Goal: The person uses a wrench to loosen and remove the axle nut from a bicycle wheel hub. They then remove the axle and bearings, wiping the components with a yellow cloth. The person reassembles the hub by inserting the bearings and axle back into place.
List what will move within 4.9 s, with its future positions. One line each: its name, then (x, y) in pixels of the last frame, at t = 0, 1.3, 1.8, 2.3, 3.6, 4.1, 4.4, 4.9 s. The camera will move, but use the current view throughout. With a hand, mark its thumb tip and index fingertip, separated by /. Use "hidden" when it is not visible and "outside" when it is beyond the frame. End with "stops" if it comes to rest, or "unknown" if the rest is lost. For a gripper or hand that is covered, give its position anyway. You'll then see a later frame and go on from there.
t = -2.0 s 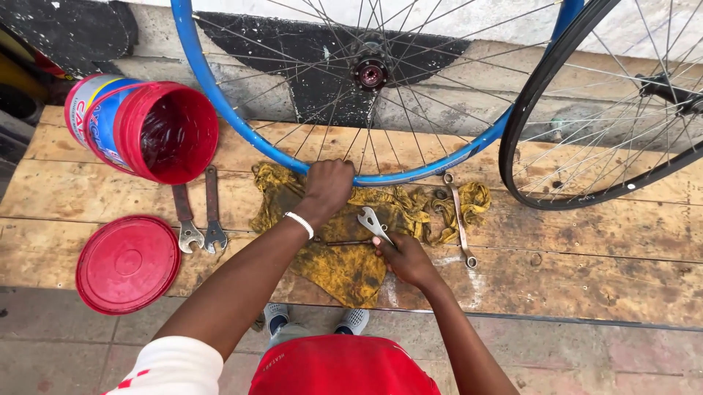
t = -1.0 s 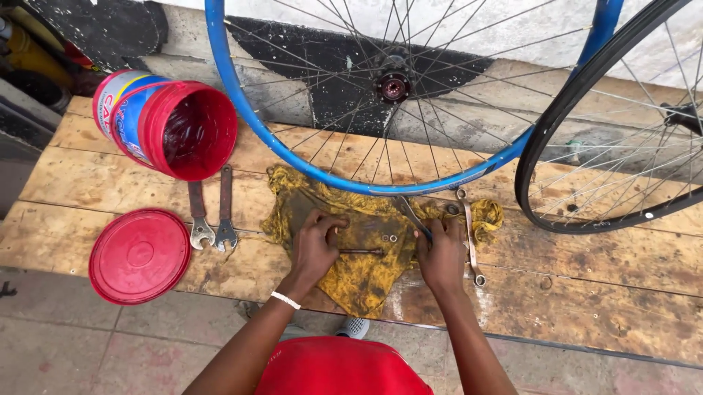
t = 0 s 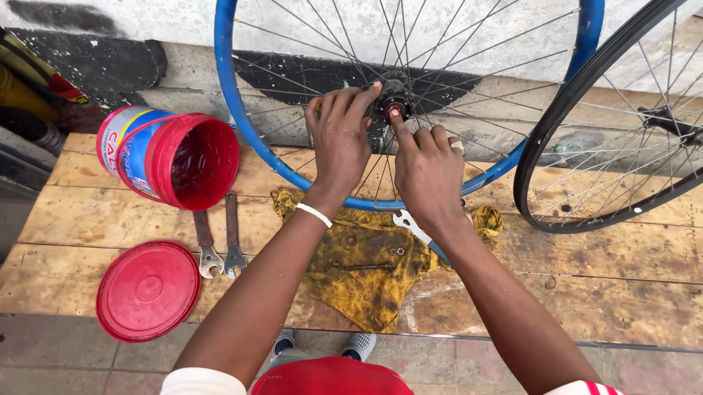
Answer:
bunch of small ball bearings: (394, 111) (386, 129) (383, 152) (372, 165) (380, 162) stops
left hand: (365, 118)/(378, 89) (375, 135)/(389, 130) (380, 130)/(393, 127) (373, 130)/(390, 126) (371, 125)/(391, 125) (369, 126)/(386, 128) (376, 124)/(398, 126) (373, 123)/(393, 126)
right hand: (406, 143)/(392, 113) (406, 133)/(385, 122) (394, 171)/(376, 169) (407, 138)/(400, 112) (443, 132)/(428, 121) (433, 142)/(417, 138) (433, 179)/(416, 182) (447, 137)/(425, 117)

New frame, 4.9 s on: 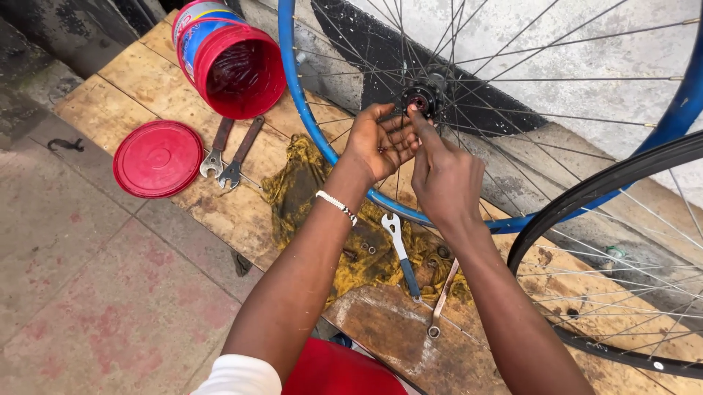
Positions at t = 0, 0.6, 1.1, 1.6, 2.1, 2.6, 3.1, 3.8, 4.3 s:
left hand: (391, 106)/(410, 119) (394, 102)/(419, 118) (392, 109)/(421, 124) (387, 109)/(418, 122) (398, 100)/(417, 113) (392, 106)/(404, 145) (394, 101)/(414, 116) (391, 104)/(405, 116) (393, 106)/(396, 112)
right hand: (429, 144)/(413, 110) (422, 136)/(409, 107) (420, 129)/(413, 94) (413, 129)/(413, 95) (427, 125)/(412, 101) (414, 121)/(412, 94) (414, 132)/(411, 109) (416, 94)/(425, 79) (402, 110)/(420, 75)

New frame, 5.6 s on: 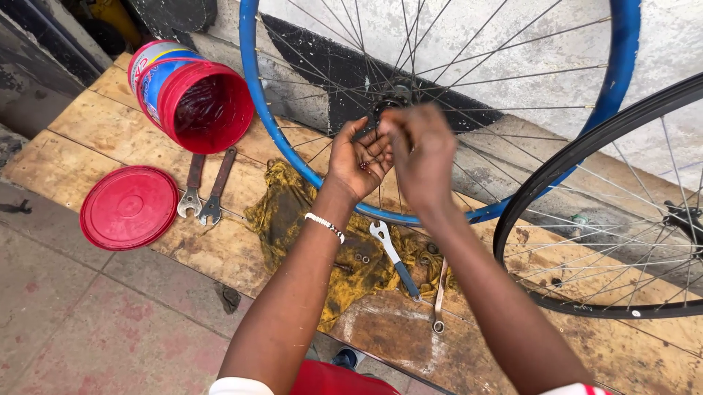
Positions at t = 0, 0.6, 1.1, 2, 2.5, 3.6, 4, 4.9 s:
bunch of small ball bearings: (364, 166) (361, 182) (365, 204) (370, 235) (355, 237) hidden hidden hidden
stained yellow cloth: (349, 255) (349, 255) (349, 255) (349, 255) (360, 292) (356, 273) (353, 265) (344, 258)
left hand: (365, 121)/(383, 130) (352, 132)/(380, 130) (321, 177)/(332, 178) (349, 194)/(377, 192) (331, 191)/(369, 187) (359, 197)/(369, 199) (366, 209)/(370, 211) (342, 204)/(337, 213)
right hand: (382, 123)/(383, 118) (371, 184)/(361, 175) (364, 238)/(344, 208) (452, 267)/(458, 265) (462, 254)/(466, 253) (396, 216)/(385, 219) (372, 216)/(376, 212) (396, 216)/(391, 216)

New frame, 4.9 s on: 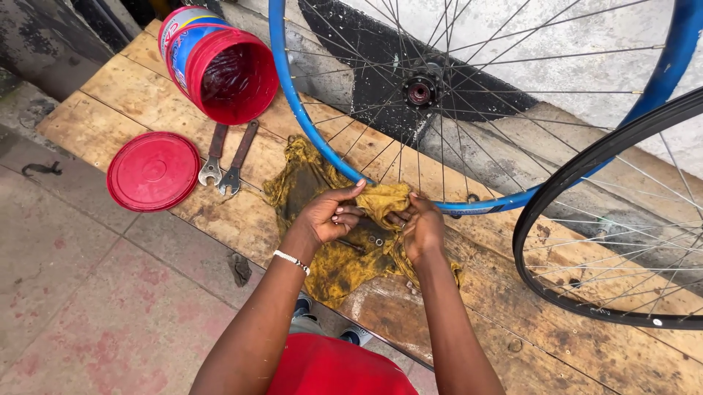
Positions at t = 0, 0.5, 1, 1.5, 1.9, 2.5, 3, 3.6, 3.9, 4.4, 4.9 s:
bunch of small ball bearings: hidden hidden (347, 201) hidden hidden hidden (366, 202) (363, 210) (362, 214) (363, 208) hidden
stained yellow cloth: (360, 235) (356, 241) (353, 239) (352, 240) (346, 244) (350, 251) (348, 243) (349, 246) stops
left hand: (362, 182)/(356, 191) (323, 163)/(343, 172) (324, 158)/(360, 157) (334, 158)/(374, 163) (323, 157)/(376, 165) (335, 164)/(381, 172) (316, 162)/(364, 164) (360, 186)/(364, 190) (358, 193)/(357, 191) (351, 180)/(350, 180) (359, 189)/(355, 204)
right hand: (415, 201)/(410, 201) (395, 209)/(390, 202) (359, 209)/(359, 207) (361, 199)/(365, 200) (358, 200)/(363, 197) (363, 203)/(362, 198) (369, 200)/(362, 193) (360, 201)/(362, 199) (365, 204)/(365, 203) (368, 214)/(373, 213) (356, 205)/(363, 199)

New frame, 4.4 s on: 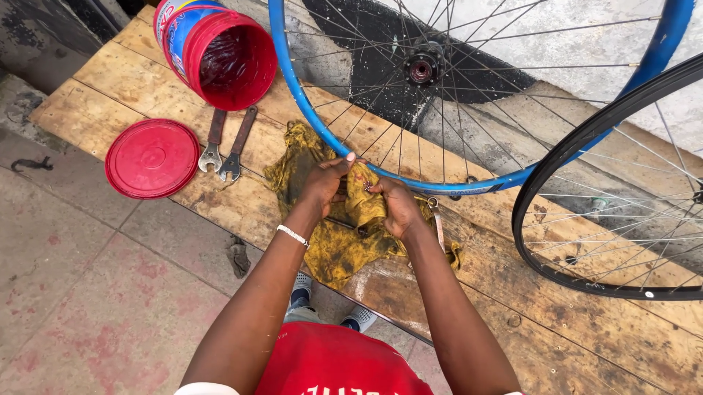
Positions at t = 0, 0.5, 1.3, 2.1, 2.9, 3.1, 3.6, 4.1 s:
left hand: (355, 156)/(353, 159) (363, 166)/(359, 182) (352, 161)/(353, 170) (347, 158)/(346, 158) (352, 172)/(330, 167) (350, 172)/(331, 172) (349, 164)/(340, 172) (362, 184)/(340, 177)
right hand: (372, 191)/(377, 190) (360, 182)/(366, 178) (348, 178)/(360, 172) (360, 175)/(363, 176) (383, 173)/(373, 167) (381, 171)/(381, 162) (362, 177)/(355, 172) (370, 185)/(372, 177)

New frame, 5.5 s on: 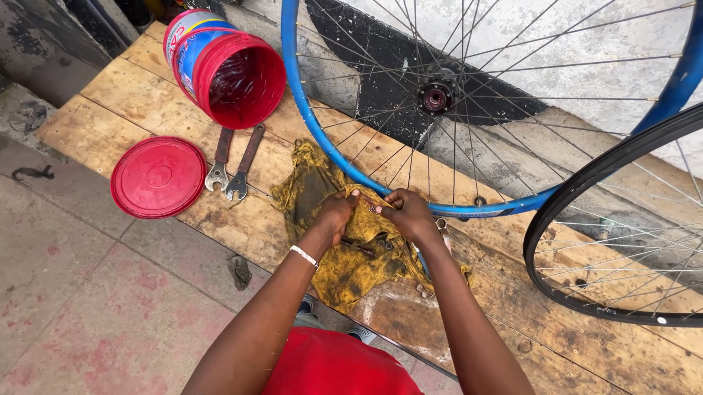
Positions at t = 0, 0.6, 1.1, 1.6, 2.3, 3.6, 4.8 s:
left hand: (359, 191)/(346, 194) (363, 200)/(343, 198) (366, 194)/(353, 197) (364, 198)/(351, 200) (374, 198)/(360, 196) (357, 194)/(346, 190) (362, 195)/(358, 193)
right hand: (382, 211)/(385, 203) (375, 220)/(374, 207) (367, 197)/(370, 199) (372, 208)/(371, 207) (375, 200)/(372, 197) (371, 213)/(368, 207) (371, 208)/(368, 210)

